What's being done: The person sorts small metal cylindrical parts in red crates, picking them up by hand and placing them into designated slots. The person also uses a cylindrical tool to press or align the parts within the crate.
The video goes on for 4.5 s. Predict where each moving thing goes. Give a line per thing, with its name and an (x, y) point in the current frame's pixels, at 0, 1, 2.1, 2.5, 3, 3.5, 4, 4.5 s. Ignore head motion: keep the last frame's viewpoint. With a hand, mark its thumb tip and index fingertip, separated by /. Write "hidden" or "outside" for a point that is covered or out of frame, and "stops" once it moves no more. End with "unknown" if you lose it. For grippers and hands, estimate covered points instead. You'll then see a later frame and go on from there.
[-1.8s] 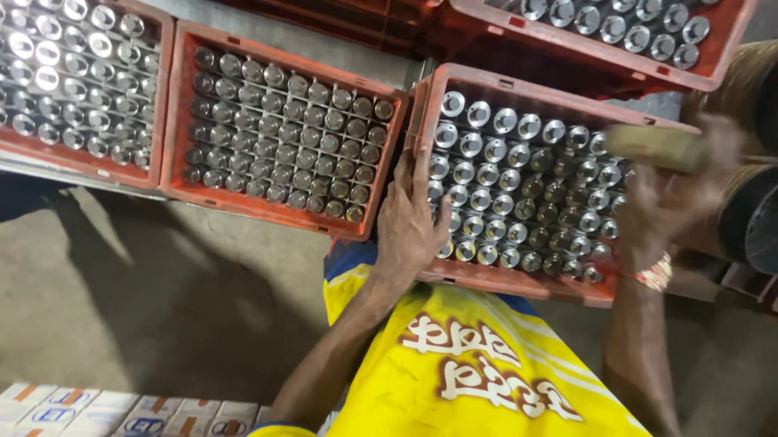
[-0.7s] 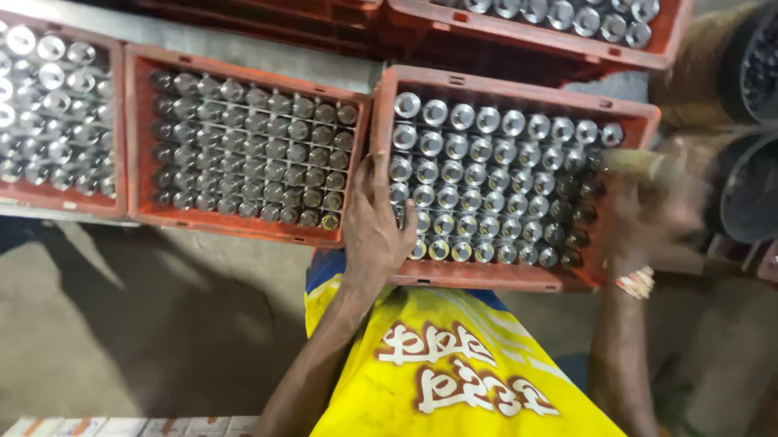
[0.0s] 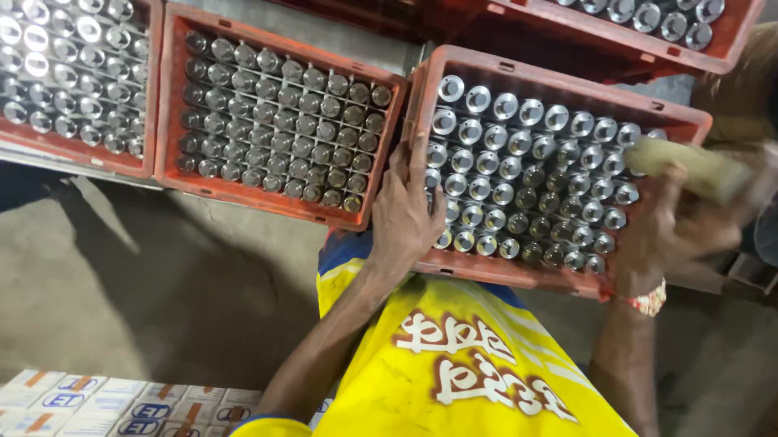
cream cylindrical mallet tool: (687, 169) (527, 141) (524, 163) (535, 170) (570, 185) (609, 195) (653, 204) (643, 233)
left hand: (438, 189)/(415, 131) (446, 196)/(421, 127) (449, 214)/(411, 158) (446, 208)/(411, 156) (441, 203)/(410, 159) (434, 196)/(409, 167) stops
right hand: (628, 158)/(702, 130) (514, 147)/(557, 111) (510, 171)/(564, 134) (529, 172)/(564, 145) (566, 192)/(613, 172) (604, 201)/(659, 185) (639, 204)/(702, 193) (639, 235)/(704, 223)

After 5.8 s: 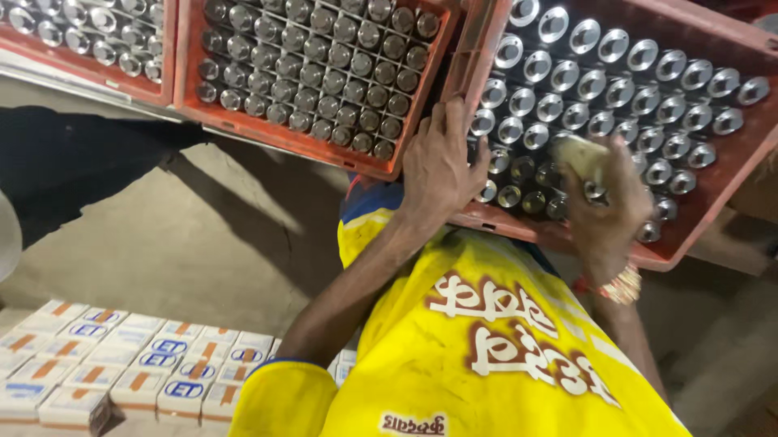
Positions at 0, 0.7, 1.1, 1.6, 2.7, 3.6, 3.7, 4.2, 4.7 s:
cream cylindrical mallet tool: (586, 158) (582, 119) (570, 161) (624, 204) (709, 242) (702, 272) (660, 253) (632, 240) (611, 249)
left hand: (486, 139)/(461, 106) (455, 124)/(465, 98) (456, 127)/(464, 93) (483, 119)/(457, 112) (459, 122)/(436, 119) (458, 122)/(435, 117) (458, 122)/(435, 119) (463, 123)/(439, 119) (468, 123)/(444, 117)
right hand: (586, 168)/(651, 141) (531, 121)/(553, 104) (534, 168)/(599, 139) (580, 186)/(626, 172) (677, 226)/(729, 218) (669, 258)/(725, 260) (654, 254)/(714, 258) (629, 240)/(699, 233) (593, 233)/(653, 220)

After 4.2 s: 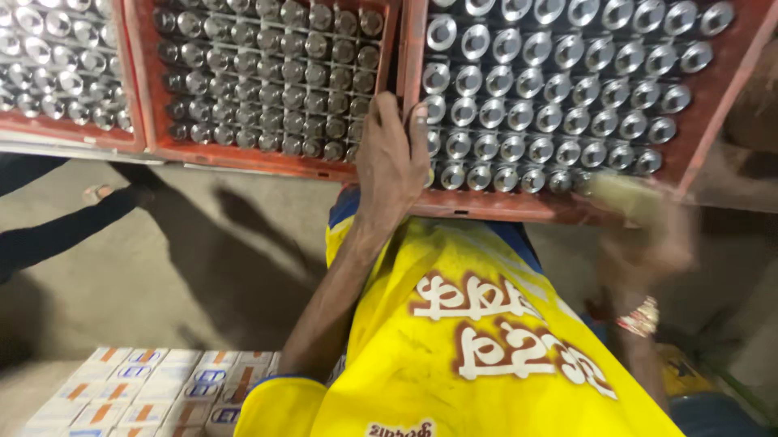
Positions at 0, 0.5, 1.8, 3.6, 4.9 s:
cream cylindrical mallet tool: (630, 200) (604, 214) (492, 177) hidden hidden
left hand: (423, 110)/(399, 111) (427, 109)/(404, 108) (416, 86)/(428, 84) (424, 42)/outside outside
right hand: (628, 200)/(702, 179) (583, 200)/(644, 174) (461, 195)/(468, 160) (622, 7)/outside outside

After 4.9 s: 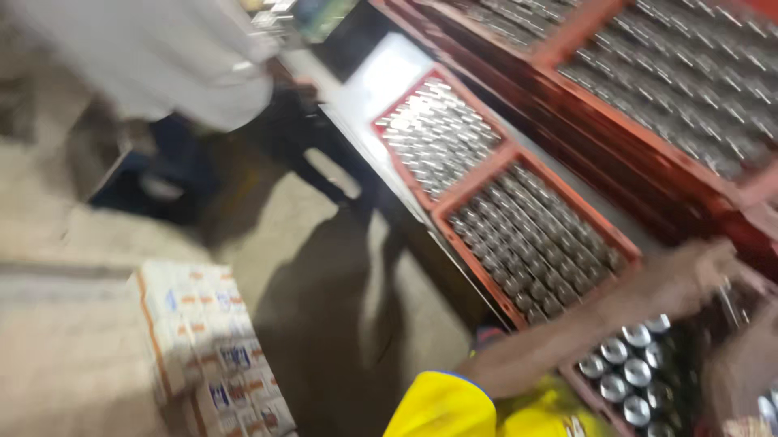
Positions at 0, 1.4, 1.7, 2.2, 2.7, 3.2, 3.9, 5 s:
left hand: (719, 289)/(748, 269) (768, 297)/outside (744, 324)/(758, 288) outside (771, 347)/outside (777, 348)/outside outside outside
right hand: (750, 313)/(748, 295) outside (771, 354)/outside outside outside outside outside outside

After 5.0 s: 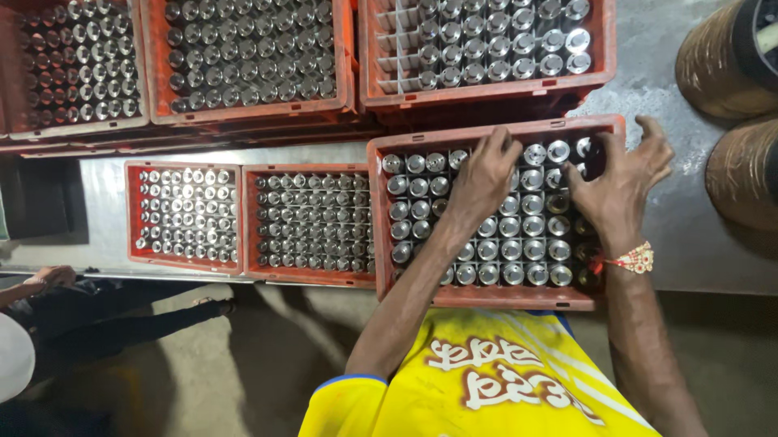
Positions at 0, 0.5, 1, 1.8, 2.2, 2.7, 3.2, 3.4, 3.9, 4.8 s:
shiny metal cylinder: hidden hidden hidden (551, 149) (570, 145) hidden hidden hidden hidden hidden
shiny metal cylinder: (587, 148) hidden hidden (617, 132) (597, 144) (595, 150) (583, 150) stops
shiny metal cylinder: hidden hidden hidden hidden hidden hidden (431, 182) (442, 184) (427, 190) (446, 171)
left hand: (516, 156)/(518, 144) (511, 156)/(516, 130) (503, 152)/(508, 126) (560, 155)/(561, 134) (556, 147)/(567, 117) (475, 168)/(463, 156) (410, 191)/(405, 177) (390, 203)/(381, 183) (404, 197)/(401, 177) (405, 200)/(400, 190)

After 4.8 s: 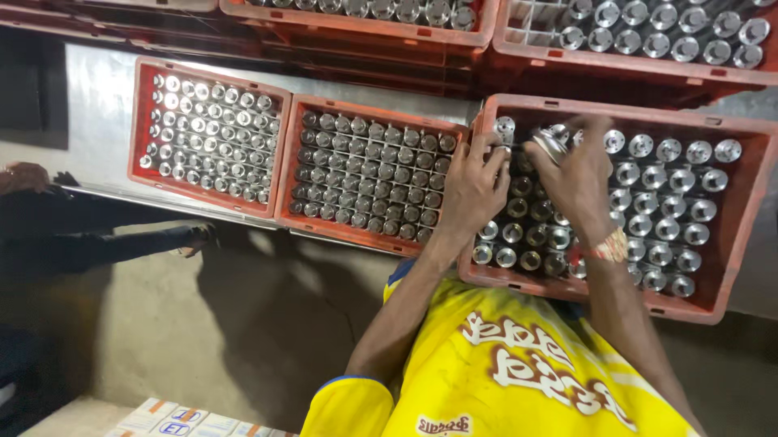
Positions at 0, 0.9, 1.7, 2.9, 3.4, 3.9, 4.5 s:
shiny metal cylinder: hidden hidden hidden hidden (620, 174) (606, 172) (600, 171)
shiny metal cylinder: hidden hidden hidden hidden (650, 181) (735, 214) (686, 183)
left hand: (507, 168)/(505, 157) (533, 167)/(541, 144) (554, 170)/(566, 155) (586, 176)/(591, 155) (617, 181)/(634, 167) (642, 179)/(638, 162) (610, 178)/(614, 170)
right hand: (544, 145)/(569, 126) (602, 191)/(628, 180) (606, 178)/(631, 170) (648, 185)/(672, 178) (639, 196)/(669, 187) (722, 208)/(740, 190) (671, 203)/(699, 188)

